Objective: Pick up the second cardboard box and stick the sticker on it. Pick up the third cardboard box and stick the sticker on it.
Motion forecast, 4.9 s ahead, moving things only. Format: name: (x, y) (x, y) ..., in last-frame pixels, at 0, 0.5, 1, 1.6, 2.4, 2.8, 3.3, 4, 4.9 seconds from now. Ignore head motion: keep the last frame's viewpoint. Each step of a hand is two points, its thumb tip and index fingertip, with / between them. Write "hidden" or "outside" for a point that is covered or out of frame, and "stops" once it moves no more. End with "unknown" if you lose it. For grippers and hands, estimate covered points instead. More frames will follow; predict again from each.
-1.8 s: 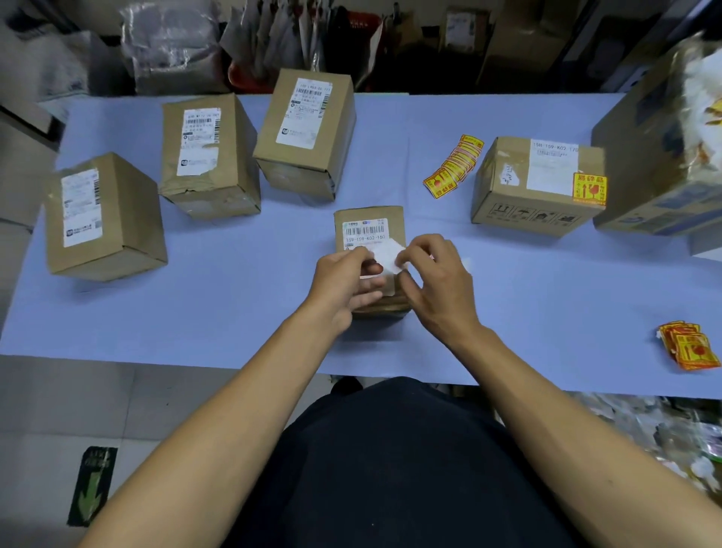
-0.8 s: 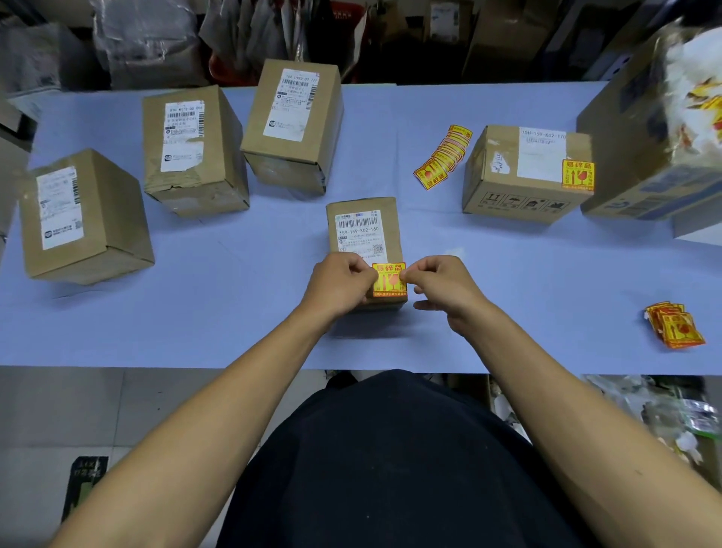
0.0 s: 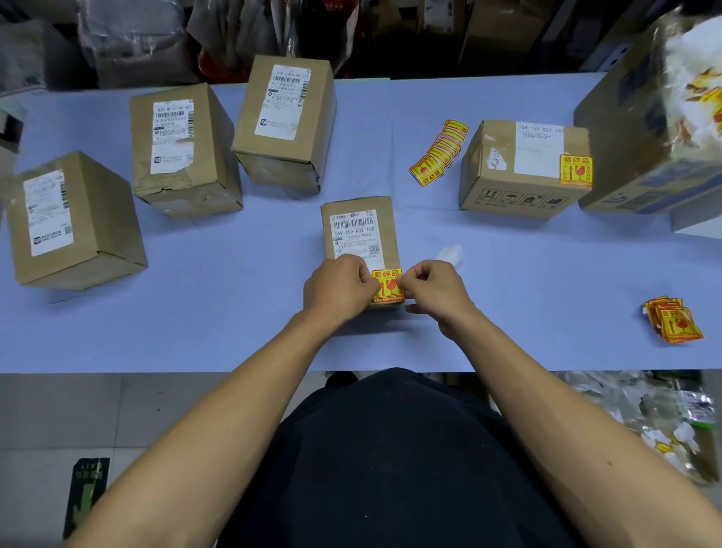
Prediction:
small narrow cardboard box: (361, 249) (361, 249) (362, 251) (362, 252) (378, 164) (371, 118) (368, 111) (369, 117) (369, 117)
taped cardboard box with white label: (284, 122) (284, 122) (284, 122) (284, 122) (284, 122) (284, 122) (284, 122) (284, 113) (281, 143)
yellow and red fragile sticker: (387, 286) (386, 285) (388, 287) (388, 290) (400, 199) (392, 150) (388, 141) (386, 134) (386, 134)
left hand: (367, 277)/(363, 286) (360, 276)/(336, 240) (349, 239)/(310, 220) (348, 236)/(345, 224) (358, 135)/(364, 139) (351, 85)/(354, 87) (356, 80)/(353, 84) (269, 113)/(255, 80) (257, 102)/(241, 98)
right hand: (401, 277)/(403, 284) (372, 274)/(384, 256) (385, 229)/(402, 216) (373, 223)/(381, 214) (389, 127)/(398, 131) (385, 85)/(385, 86) (384, 81)/(380, 88) (295, 117)/(297, 99) (284, 113)/(313, 84)

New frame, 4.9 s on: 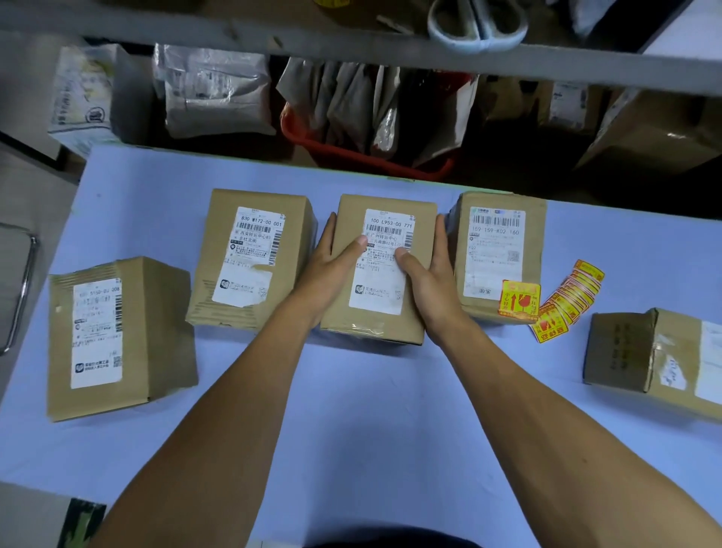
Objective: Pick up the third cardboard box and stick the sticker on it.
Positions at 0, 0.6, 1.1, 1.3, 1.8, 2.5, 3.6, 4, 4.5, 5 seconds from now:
taped cardboard box with white label: (379, 269) (391, 347) (448, 445) (453, 441) stops
yellow and red fragile sticker: hidden hidden hidden hidden (568, 362) (539, 326) (541, 346) (553, 454) (532, 481) (550, 522)
left hand: (369, 238)/(343, 213) (370, 330)/(341, 289) (434, 435)/(393, 386) (439, 427)/(398, 379) (470, 439)/(466, 375) (486, 447)/(480, 380) (486, 450)/(470, 375) (533, 449)/(520, 420) (527, 471)/(533, 464) (582, 527)/(558, 495)
right hand: (399, 253)/(437, 215) (417, 341)/(453, 284) (475, 449)/(513, 396) (481, 446)/(514, 388) (529, 413)/(545, 381) (535, 343)/(553, 333) (543, 358)/(536, 356) (574, 460)/(565, 452) (560, 494)/(553, 484) (562, 529)/(563, 543)

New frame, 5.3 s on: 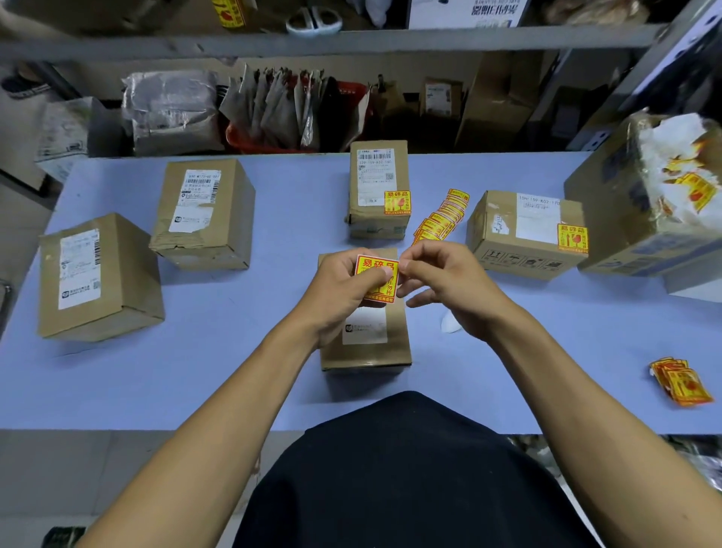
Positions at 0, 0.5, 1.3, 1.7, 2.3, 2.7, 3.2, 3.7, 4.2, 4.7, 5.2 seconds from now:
yellow and red fragile sticker: (376, 279) (370, 278) (373, 277) (389, 253) (392, 282) (382, 297) (390, 301) (390, 301) (391, 298) (398, 332) (396, 348)
white sticker backing paper: hidden hidden hidden hidden (422, 281) (468, 337) (469, 345) (474, 334) stops
left hand: (386, 269)/(393, 269) (386, 271)/(393, 276) (392, 272)/(387, 271) (393, 269)/(395, 268) (369, 280)/(379, 289) (358, 293)/(367, 297) (367, 296)/(376, 301) (373, 296)/(377, 299) (382, 305)/(386, 311) (380, 330)/(383, 343) (379, 342)/(375, 352)
right hand: (401, 262)/(399, 272) (397, 263)/(394, 271) (390, 263)/(388, 278) (395, 260)/(394, 273) (447, 287)/(441, 295) (480, 324)/(474, 333) (466, 330)/(475, 332) (398, 306)/(398, 306) (403, 308)/(400, 306) (410, 326)/(412, 337) (409, 341)/(411, 351)

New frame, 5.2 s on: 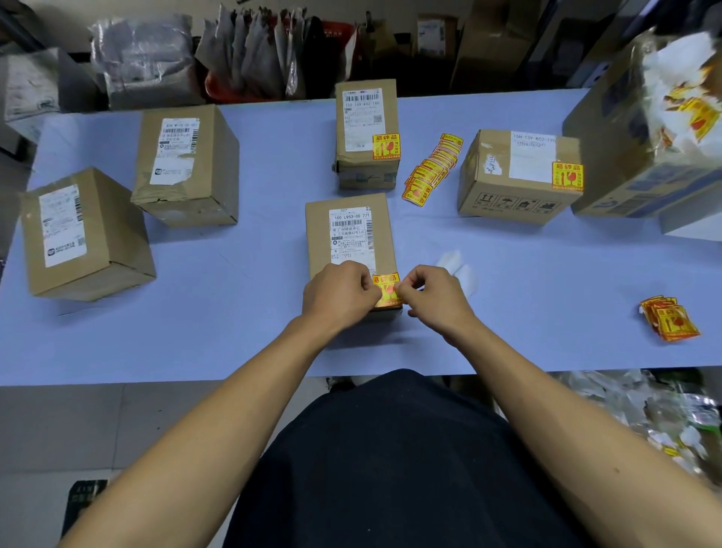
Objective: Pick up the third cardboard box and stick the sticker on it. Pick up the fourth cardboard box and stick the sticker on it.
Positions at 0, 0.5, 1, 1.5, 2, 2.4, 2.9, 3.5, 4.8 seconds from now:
taped cardboard box with white label: (352, 256) (352, 256) (352, 256) (352, 256) (353, 255) (353, 253) (269, 177) (277, 133) (275, 132)
yellow and red fragile sticker: (386, 290) (385, 292) (383, 292) (385, 291) (386, 293) (385, 294) (307, 212) (306, 162) (301, 155)
left hand: (369, 286)/(365, 295) (369, 290)/(363, 299) (363, 288)/(343, 246) (362, 286)/(341, 244) (339, 244)/(326, 238) (338, 243)/(327, 236) (247, 165)/(244, 161) (258, 109)/(258, 119) (176, 174)/(153, 141)
right hand: (399, 284)/(402, 293) (398, 287)/(403, 298) (385, 267)/(395, 265) (373, 288)/(386, 262) (373, 234)/(393, 233) (370, 225)/(380, 233) (283, 148)/(300, 161) (289, 104)/(301, 131) (169, 169)/(189, 151)

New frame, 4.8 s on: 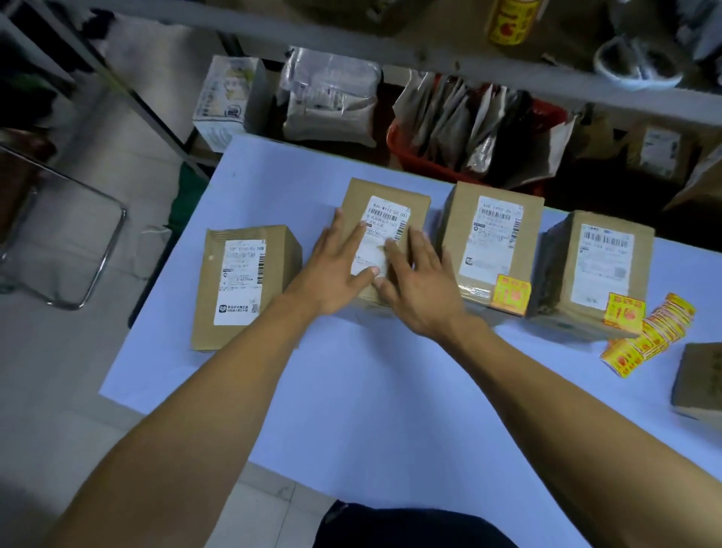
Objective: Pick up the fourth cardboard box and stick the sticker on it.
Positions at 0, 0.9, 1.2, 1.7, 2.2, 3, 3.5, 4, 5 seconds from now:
worn cardboard box with torn label: (381, 240) (371, 264) (370, 266) (446, 334) (534, 430) (542, 419) stops
yellow and red fragile sticker: hidden hidden hidden hidden hidden (656, 377) (624, 365) (623, 369) (640, 406)
yellow and red fragile sticker: hidden hidden hidden hidden hidden hidden hidden (629, 372) (641, 410)
left hand: (373, 269)/(358, 222) (352, 230)/(355, 235) (346, 235)/(351, 235) (414, 312)/(420, 301) (520, 418)/(518, 402) (540, 397)/(511, 338) (593, 418)/(583, 362) (591, 417)/(580, 362) (592, 430)/(590, 367)
right hand: (380, 275)/(392, 245) (384, 223)/(406, 232) (387, 227)/(406, 232) (484, 303)/(475, 287) (581, 412)/(564, 387) (616, 384)/(617, 365) (615, 384)/(625, 359) (628, 391)/(622, 388) (641, 404)/(632, 410)

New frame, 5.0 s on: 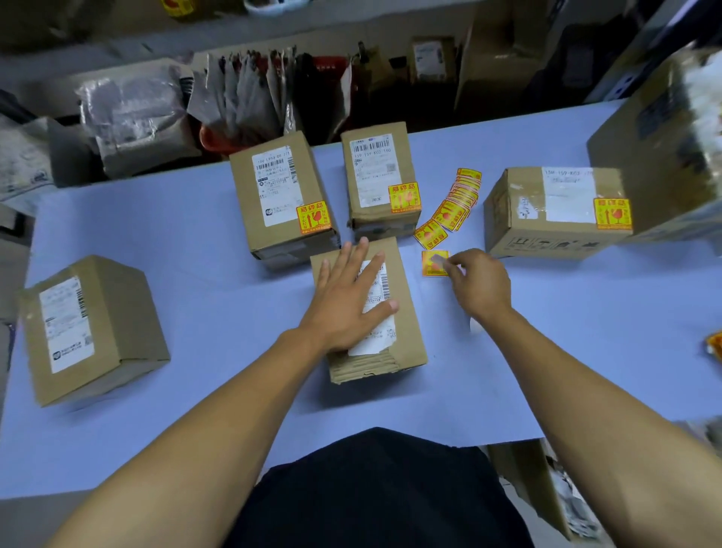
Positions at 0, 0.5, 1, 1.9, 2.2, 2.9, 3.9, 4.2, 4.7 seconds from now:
yellow and red fragile sticker: (440, 263) (388, 294) (351, 303) (337, 330) (332, 334) (353, 283) (362, 295) (362, 306) (375, 320)
white sticker backing paper: hidden hidden hidden hidden hidden hidden (415, 282) (454, 314) hidden
left hand: (394, 297)/(380, 250) (382, 296)/(383, 297) (334, 279)/(350, 288) (358, 310)/(361, 318) (357, 316)/(359, 321) (366, 293)/(356, 290) (338, 286)/(344, 289) (336, 296)/(344, 298) (351, 308)/(353, 309)
right hand: (444, 261)/(447, 270) (411, 290)/(398, 284) (367, 303)/(367, 302) (371, 301)/(366, 313) (363, 304)/(360, 317) (373, 285)/(365, 299) (445, 284)/(438, 296) (467, 308)/(462, 319) (436, 316)/(437, 303)

